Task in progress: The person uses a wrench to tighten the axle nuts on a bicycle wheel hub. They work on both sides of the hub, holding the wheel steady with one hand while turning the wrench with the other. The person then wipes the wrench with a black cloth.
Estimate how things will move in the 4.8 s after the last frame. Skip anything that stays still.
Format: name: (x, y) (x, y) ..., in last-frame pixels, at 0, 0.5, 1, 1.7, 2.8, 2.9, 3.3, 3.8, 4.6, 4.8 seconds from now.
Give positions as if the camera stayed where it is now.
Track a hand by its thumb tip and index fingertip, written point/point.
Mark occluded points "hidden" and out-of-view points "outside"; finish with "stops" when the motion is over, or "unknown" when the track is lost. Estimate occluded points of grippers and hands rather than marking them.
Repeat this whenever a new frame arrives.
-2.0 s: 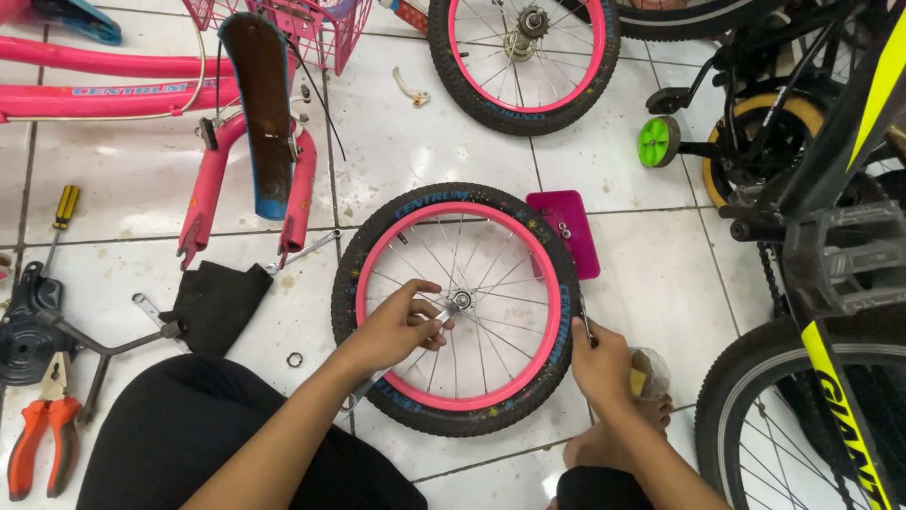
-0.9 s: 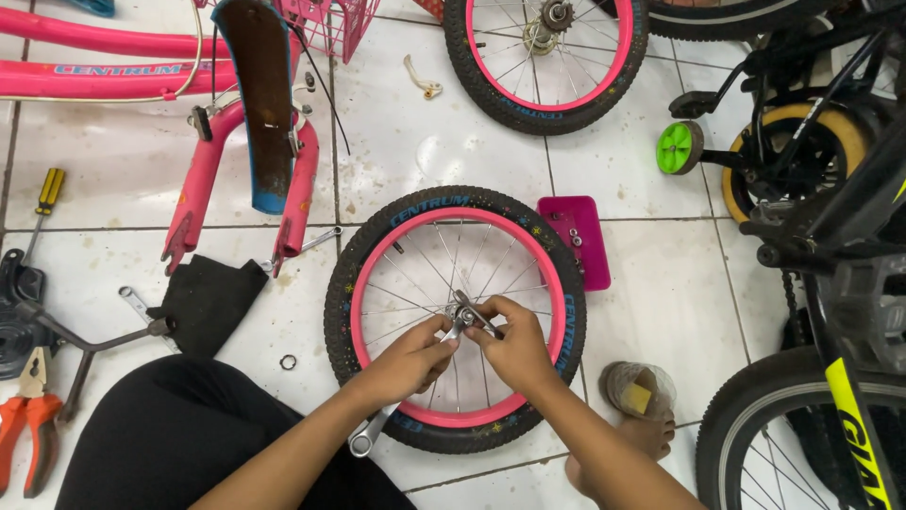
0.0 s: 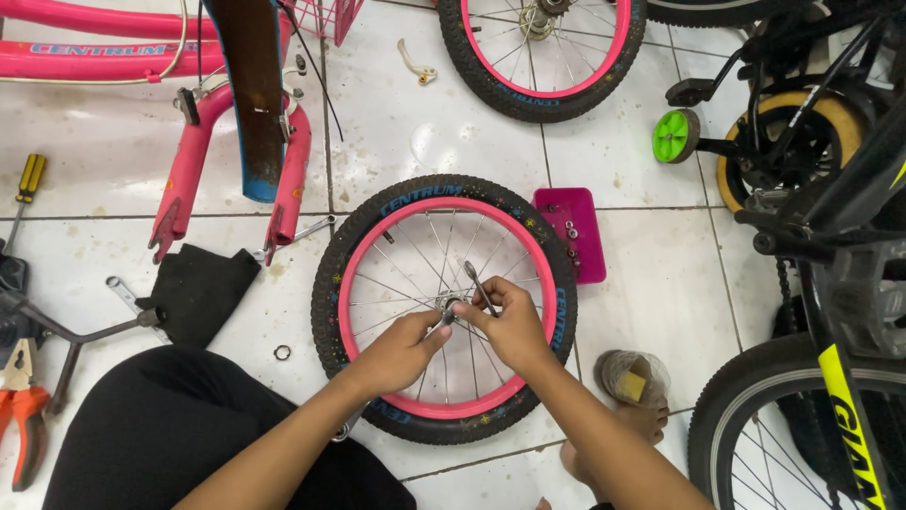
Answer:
small bicycle wheel with pink rim: (444, 309) (444, 309) (444, 309) (444, 303) (459, 312) (459, 314) (463, 321) stops
long silver ring wrench: (395, 371) (391, 374) (399, 371) (430, 377) (504, 383) (515, 380) (592, 283) (529, 369) (419, 293) (432, 311)
short dark open-end wrench: (483, 290) (474, 331) (497, 303) (453, 351) (511, 354) (510, 358) (623, 246) (525, 334) (546, 327) (531, 342)
left hand: (444, 327)/(443, 346) (446, 325)/(440, 344) (440, 333)/(448, 340) (424, 320)/(418, 289) (460, 362)/(460, 287) (458, 365)/(461, 289) (457, 373)/(462, 295) (448, 347)/(458, 295) (439, 281)/(450, 280) (435, 269)/(442, 258)
right hand: (458, 310)/(474, 304) (470, 328)/(471, 335) (495, 315)/(492, 315) (432, 336)/(420, 353) (480, 333)/(492, 364) (487, 344)/(502, 372) (572, 207)/(558, 271) (512, 333)/(497, 354) (518, 325)/(511, 324) (493, 338)/(492, 340)

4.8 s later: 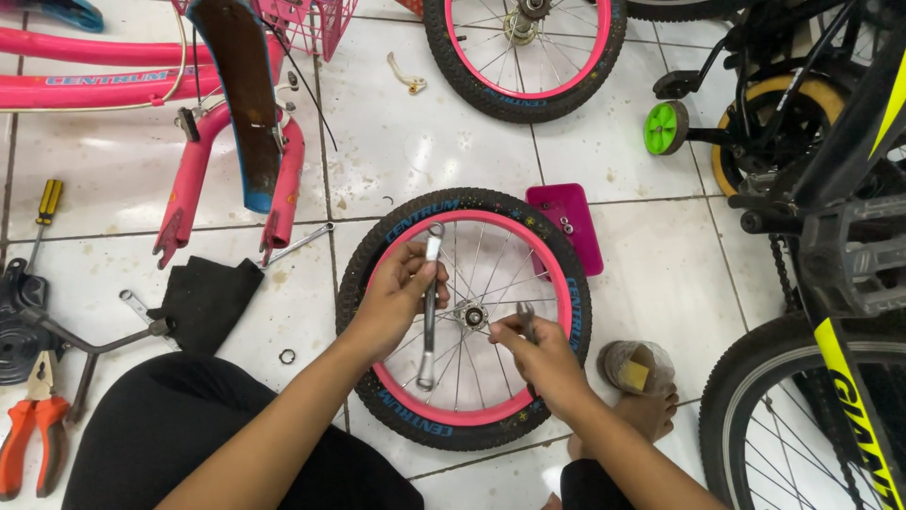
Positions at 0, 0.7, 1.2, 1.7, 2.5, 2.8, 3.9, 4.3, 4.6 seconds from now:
long silver ring wrench: (430, 306) (440, 280) (443, 276) (413, 308) (389, 318) (390, 320) (437, 276) (426, 255) (421, 263)
short dark open-end wrench: (529, 333) (526, 329) (528, 318) (523, 318) (505, 320) (503, 320) (489, 339) (504, 311) (503, 310)
left hand: (431, 265)/(439, 255) (395, 231)/(395, 270) (398, 237)/(369, 193) (465, 324)/(461, 313) (434, 318)/(423, 318) (436, 323)/(422, 323) (429, 264)/(438, 253) (427, 255)/(434, 248) (419, 257)/(403, 253)
right hand: (491, 330)/(491, 333) (509, 329)/(506, 315) (488, 322)/(497, 304) (487, 308)/(483, 309) (481, 326)/(474, 308) (482, 329)/(475, 308) (444, 355)/(447, 321) (473, 330)/(479, 301) (464, 321)/(473, 301)

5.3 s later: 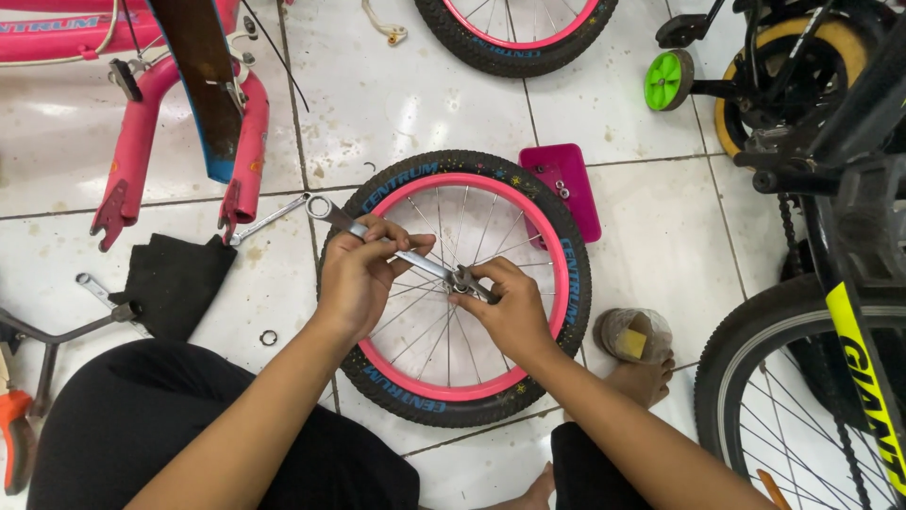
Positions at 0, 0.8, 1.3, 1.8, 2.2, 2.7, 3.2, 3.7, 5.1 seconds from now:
long silver ring wrench: (391, 246) (388, 244) (387, 240) (383, 250) (386, 248) (381, 261) (388, 295) (391, 305) (402, 356)
short dark open-end wrench: (478, 288) (478, 286) (477, 284) (478, 286) (488, 285) (497, 287) (584, 250) hidden (583, 285)
left hand: (393, 242)/(369, 242) (396, 249)/(384, 232) (389, 251)/(361, 256) (427, 280)/(425, 274) (431, 263)/(436, 263) (432, 279)/(433, 238) (434, 268)/(441, 270) (430, 269)/(440, 283) (444, 298)/(445, 313)
right hand: (452, 297)/(460, 273) (453, 299)/(463, 280) (451, 295)/(462, 283) (453, 299)/(465, 284) (469, 301)/(467, 282) (472, 302)/(468, 284) (558, 254)/(585, 239) (543, 302)/(564, 301) (539, 293)/(556, 292)

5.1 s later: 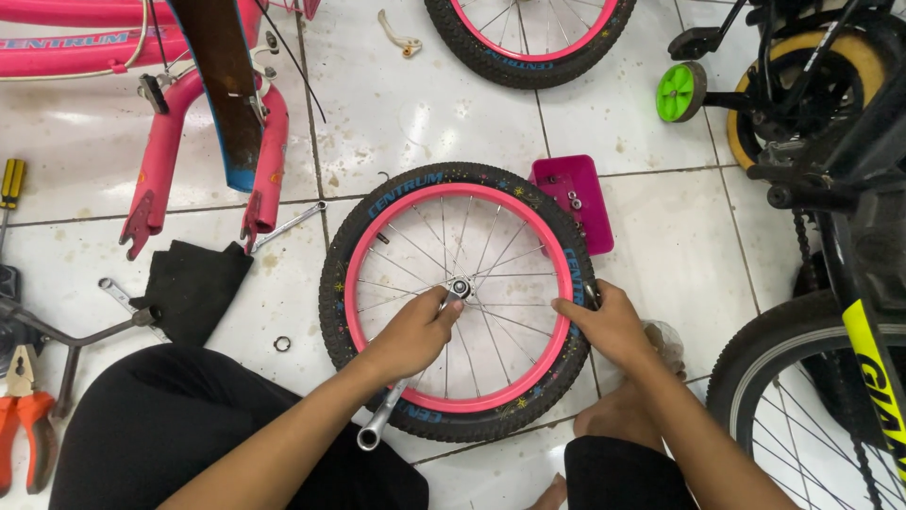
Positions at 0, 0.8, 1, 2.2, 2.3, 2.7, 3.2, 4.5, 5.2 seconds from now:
long silver ring wrench: (412, 364) (406, 359) (406, 360) (371, 291) (370, 294) (364, 299) (371, 312) (452, 335) (562, 300)
short dark open-end wrench: (593, 296) (590, 297) (589, 297) (587, 299) (587, 300) (594, 301) (586, 284) (458, 263) (448, 292)
left hand: (454, 308)/(454, 322) (452, 302)/(454, 320) (452, 304)/(452, 320) (457, 299)/(453, 281) (458, 297)/(454, 281) (448, 265)/(447, 253) (444, 273)/(443, 267) (468, 302)/(492, 261) (443, 293)/(451, 264)
right hand: (549, 303)/(566, 303) (549, 307)/(565, 305) (550, 308)/(564, 305) (544, 304)/(557, 303) (545, 304)/(558, 302) (546, 297)/(561, 300) (586, 299)/(585, 280) (432, 354)/(468, 394) (545, 293)/(530, 313)

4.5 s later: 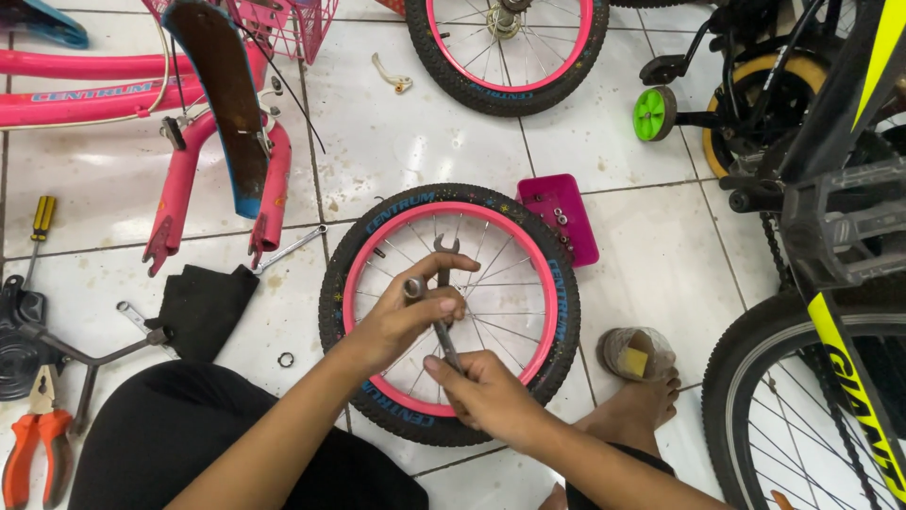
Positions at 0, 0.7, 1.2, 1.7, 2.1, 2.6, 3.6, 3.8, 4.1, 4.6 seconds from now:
small bicycle wheel with pink rim: (449, 313) (449, 313) (449, 313) (450, 312) (449, 310) (449, 309) (446, 302) (467, 294) (489, 271) (396, 266)
long silver ring wrench: (443, 340) (549, 308) (556, 309) (573, 305) (589, 303) (582, 308) (579, 318) (607, 277) (627, 212) (376, 219)
short dark open-end wrench: (444, 272) (440, 302) (433, 312) (441, 310) (438, 343) (454, 337) (426, 307) (423, 297) (417, 289) (400, 300)
left hand: (454, 306)/(477, 270) (436, 304)/(442, 277) (439, 306)/(436, 313) (443, 316)/(436, 322) (450, 311)/(446, 319) (452, 304)/(454, 311) (447, 288)/(434, 278) (443, 274)/(432, 268) (436, 255)/(436, 256) (394, 270)/(396, 273)
right hand: (426, 360)/(461, 397) (532, 302)/(519, 321) (541, 306)/(528, 323) (559, 307)/(545, 316) (580, 298)/(580, 291) (566, 297)/(576, 277) (546, 319)/(560, 307) (556, 301)/(573, 287) (528, 268)/(571, 239) (297, 308)/(374, 268)

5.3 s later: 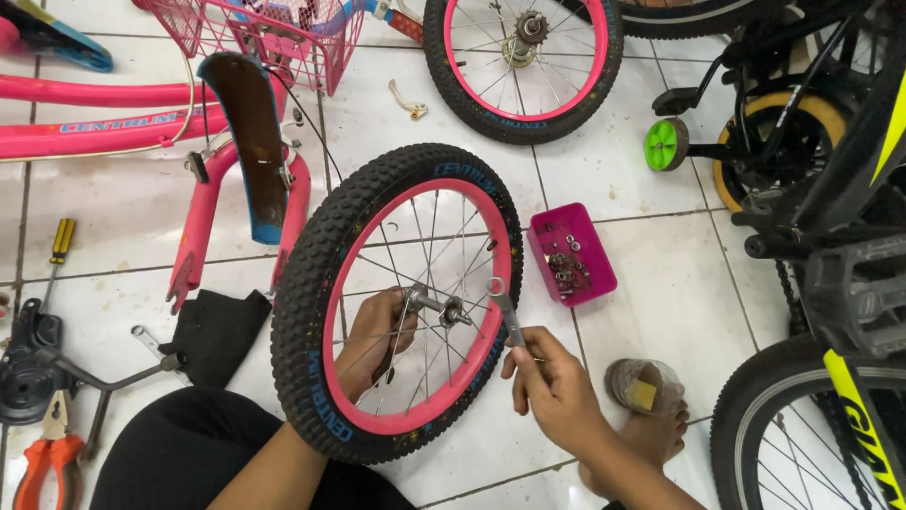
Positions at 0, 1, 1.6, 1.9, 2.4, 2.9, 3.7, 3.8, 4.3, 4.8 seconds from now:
long silver ring wrench: (522, 354) (517, 353) (496, 372) (488, 370) (490, 375) (486, 382) (460, 402) (463, 391) (492, 360) (489, 376)
short dark open-end wrench: (395, 340) (405, 339) (405, 339) (404, 337) (404, 338) (405, 347) stops
left hand: (401, 295)/(410, 311) (407, 296)/(425, 312) (404, 296)/(419, 311) (407, 305)/(422, 308) (408, 275)/(425, 305) (399, 283)/(417, 301) (414, 294)/(418, 313) stops
right hand: (517, 350)/(507, 354) (514, 363)/(504, 332) (490, 381)/(481, 342) (481, 372)/(484, 332) (482, 375)/(473, 380) (472, 370)/(487, 402) (454, 369)/(458, 411) (456, 359)/(460, 399) (475, 338)/(495, 378) (469, 335)/(485, 379)

